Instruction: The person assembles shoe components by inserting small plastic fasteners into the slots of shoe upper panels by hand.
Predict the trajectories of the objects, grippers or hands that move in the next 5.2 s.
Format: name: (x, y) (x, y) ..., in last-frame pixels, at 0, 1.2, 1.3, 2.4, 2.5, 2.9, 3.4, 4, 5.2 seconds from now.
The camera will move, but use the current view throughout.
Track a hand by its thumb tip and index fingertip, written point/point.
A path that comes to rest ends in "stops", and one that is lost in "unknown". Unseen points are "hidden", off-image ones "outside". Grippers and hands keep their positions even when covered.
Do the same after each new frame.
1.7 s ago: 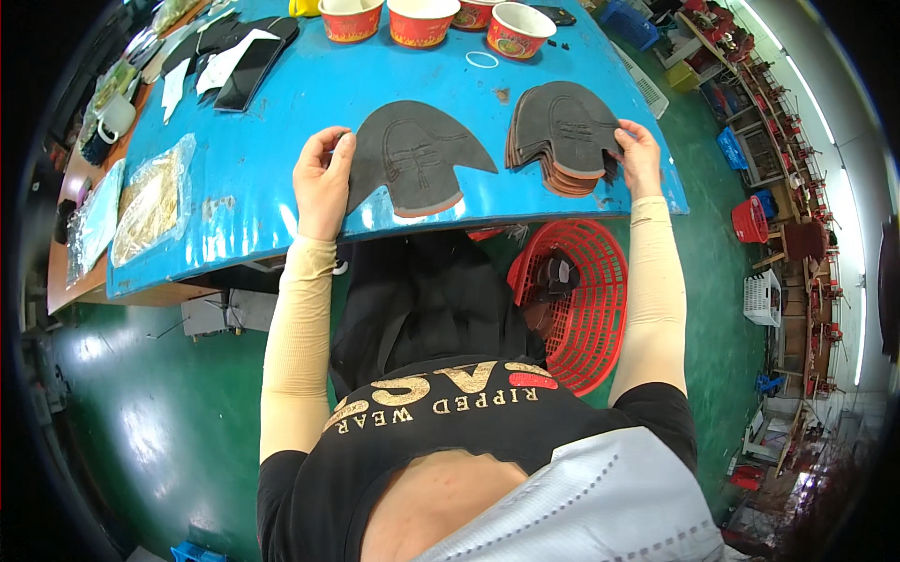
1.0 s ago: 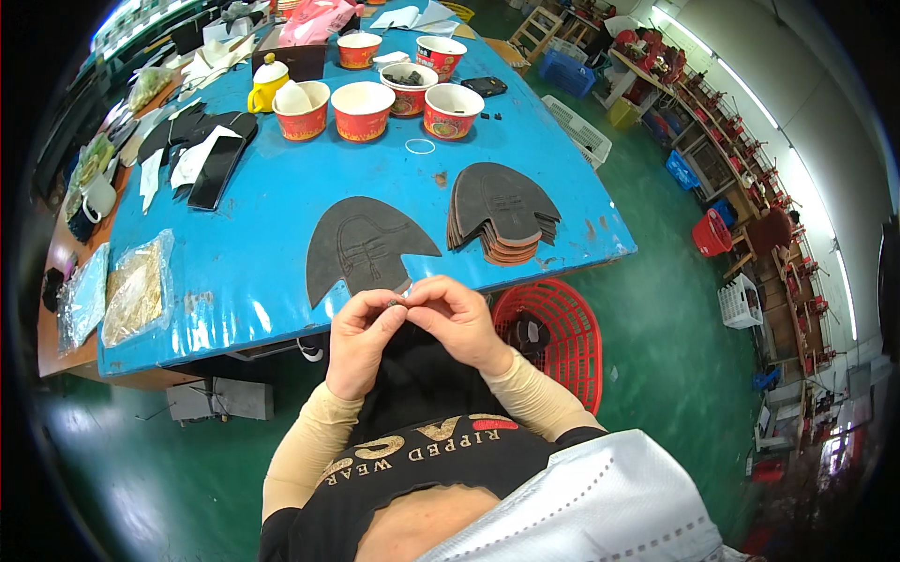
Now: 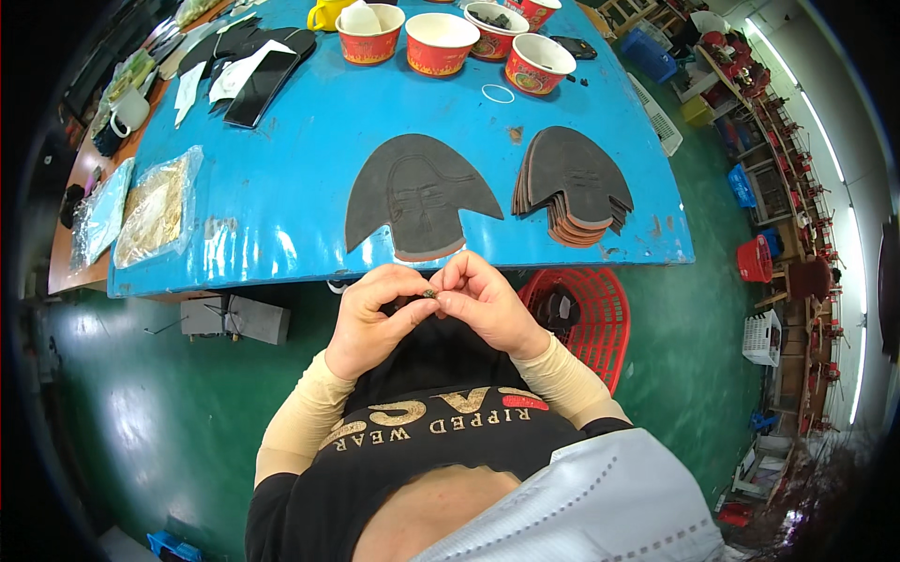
left hand: (430, 311)/(429, 296) outside outside (429, 300)/(430, 284) (428, 296)/(429, 281) (432, 298)/(429, 284) (426, 267)/(424, 252) (428, 235)/(430, 220) (424, 225)/(423, 218)
right hand: (443, 299)/(445, 288) (708, 516)/(701, 531) (721, 518)/(711, 533) (441, 295)/(449, 280) (440, 291)/(448, 279) (445, 278)/(457, 269) (455, 185)/(461, 177) (450, 192)/(451, 184) unknown

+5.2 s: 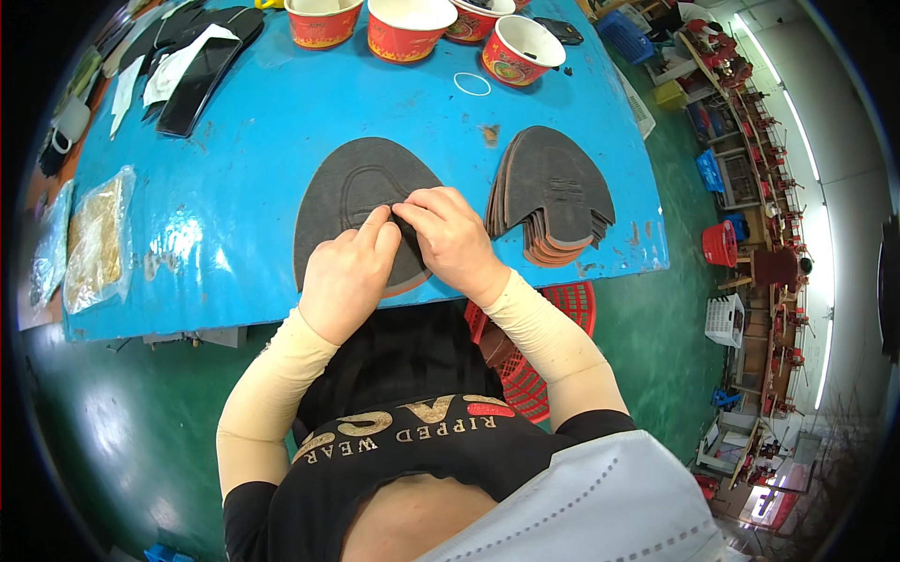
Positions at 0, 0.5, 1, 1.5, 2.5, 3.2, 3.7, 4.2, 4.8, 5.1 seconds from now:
bunch of small black fastener strips: hidden hidden hidden (366, 300) (382, 337) (383, 326) (387, 312) (386, 319) (374, 293) (368, 281)
small black fastener strip: hidden hidden hidden hidden hidden hidden hidden (397, 315) (433, 218) (411, 216)
left hand: (382, 247)/(381, 241) (387, 243)/(385, 234) (391, 215)/(386, 201) (368, 309)/(376, 292) (383, 348)/(384, 335) (375, 334)/(378, 321) (374, 321)/(376, 308) (377, 328)/(379, 314) (369, 307)/(367, 291) (359, 289)/(357, 274)

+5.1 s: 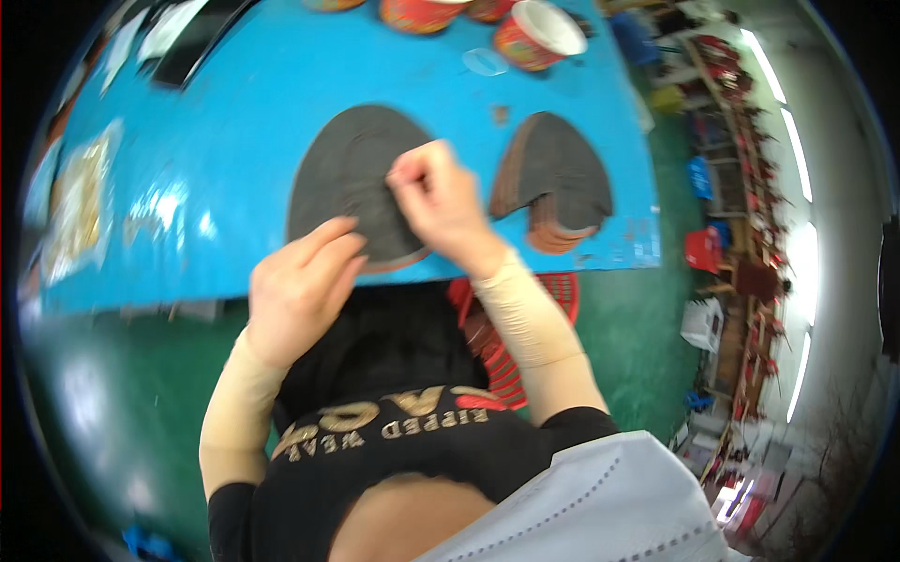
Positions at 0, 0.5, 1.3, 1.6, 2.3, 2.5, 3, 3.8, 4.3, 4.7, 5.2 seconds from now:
bunch of small black fastener strips: (369, 251) (361, 230) (365, 236) (367, 235) hidden hidden hidden hidden hidden hidden hidden
small black fastener strip: (420, 186) (383, 180) (386, 179) (388, 177) (424, 161) (404, 171) (380, 174) (376, 174) (385, 169) stops
left hand: (357, 259)/(358, 242) (356, 236)/(356, 221) (361, 239)/(360, 224) (360, 240)/(360, 225) (368, 243)/(371, 228) (366, 247)/(370, 233) (370, 254)/(375, 240) (372, 233)/(373, 217) (365, 218)/(369, 203) stops
right hand: (399, 177)/(410, 172) (394, 179)/(414, 173) (396, 178)/(420, 172) (399, 176)/(419, 171) (432, 157)/(460, 151) (417, 164)/(438, 157) (394, 174)/(406, 166) (397, 170)/(401, 164) (400, 170)/(398, 168) (408, 182)/(403, 174) (409, 180)/(400, 174)

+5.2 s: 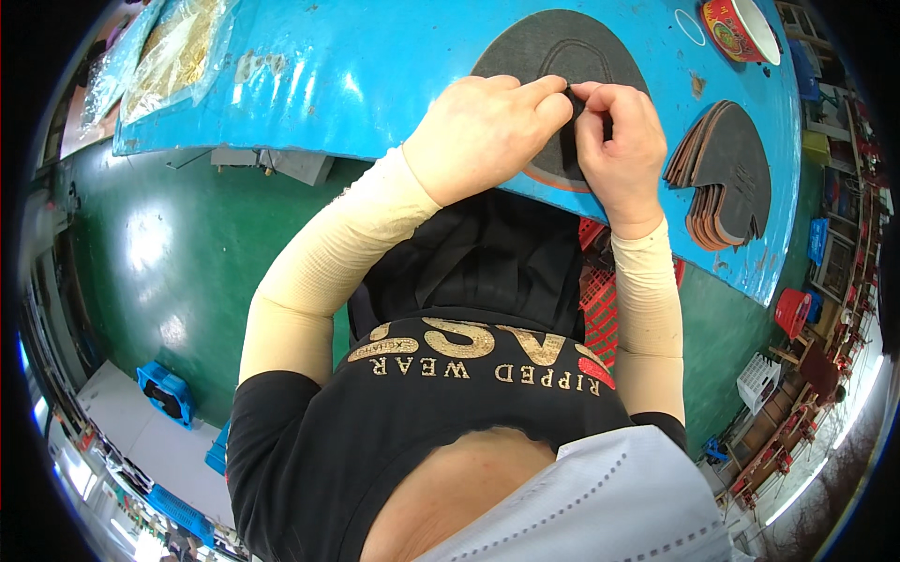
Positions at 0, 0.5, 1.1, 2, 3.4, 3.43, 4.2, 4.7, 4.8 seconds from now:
bunch of small black fastener strips: hidden hidden hidden hidden (555, 208) (561, 208) (580, 196) (559, 205) (559, 205)
left hand: (536, 126)/(545, 112) (544, 116)/(551, 101) (527, 117)/(536, 109) (541, 137)/(553, 118) (551, 186)/(573, 177) (554, 183)/(576, 175) (527, 186)/(551, 181) (556, 219)/(576, 192) (557, 222)/(578, 197)
right hand: (590, 106)/(586, 96) (606, 100)/(610, 91) (578, 106)/(576, 101) (632, 125)/(652, 128) (587, 229)/(611, 229) (581, 232)/(603, 232) (598, 217)/(607, 201) (570, 218)/(578, 206) (571, 218)/(580, 209)

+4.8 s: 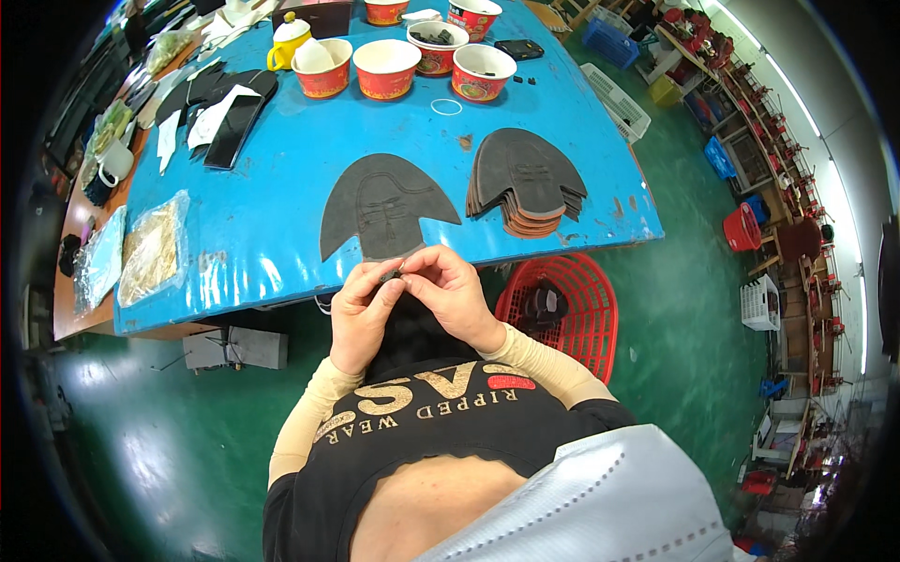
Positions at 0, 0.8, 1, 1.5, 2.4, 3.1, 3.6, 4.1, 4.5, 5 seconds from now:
bunch of small black fastener strips: (394, 274) (398, 289) (399, 293) (373, 272) hidden hidden hidden hidden (389, 261) (390, 276)
left hand: (399, 284)/(403, 263) (402, 297)/(401, 291) (404, 303)/(403, 300) (380, 282)/(377, 271) (401, 254)/(396, 241) (402, 247)/(398, 236) (400, 237)/(397, 221) (392, 231)/(391, 222) (391, 269)/(394, 258) (395, 281)/(395, 274)
right hand: (406, 278)/(407, 269) (414, 300)/(422, 288) (419, 301)/(428, 288) (433, 255)/(443, 242) (411, 204)/(415, 196) (414, 226)/(406, 218) (415, 221)/(409, 211) (413, 223)/(414, 206) (403, 263)/(411, 252) (403, 278)/(411, 268)

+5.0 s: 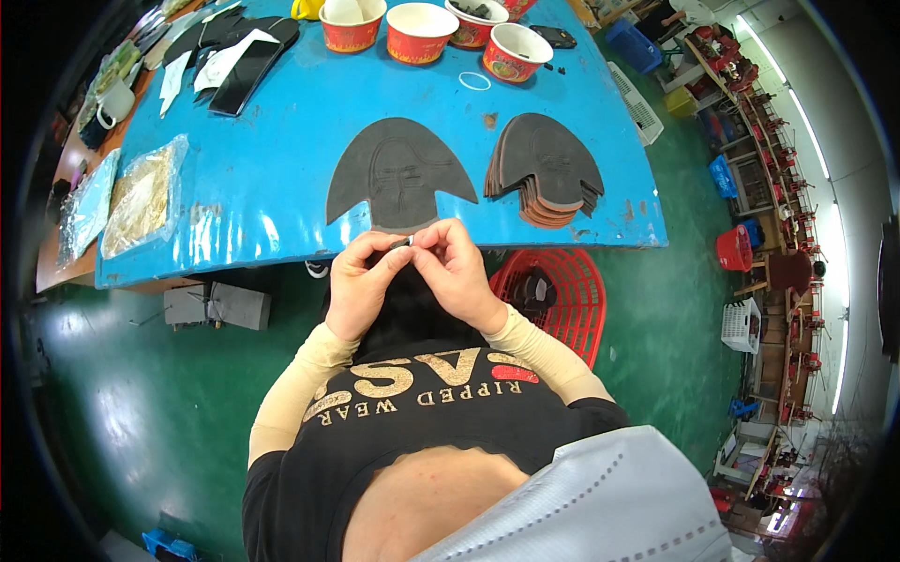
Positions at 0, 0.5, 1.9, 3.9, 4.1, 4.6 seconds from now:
left hand: (407, 250)/(408, 243) (398, 240)/(396, 228) (417, 209)/(418, 191) (388, 231)/(386, 216) (394, 211)/(393, 197) (399, 210)/(398, 195)
right hand: (416, 248)/(425, 237) (453, 196)/(467, 188) (441, 195)/(445, 182) (413, 169)/(419, 159) (410, 171)/(414, 158) (424, 181)/(417, 175)

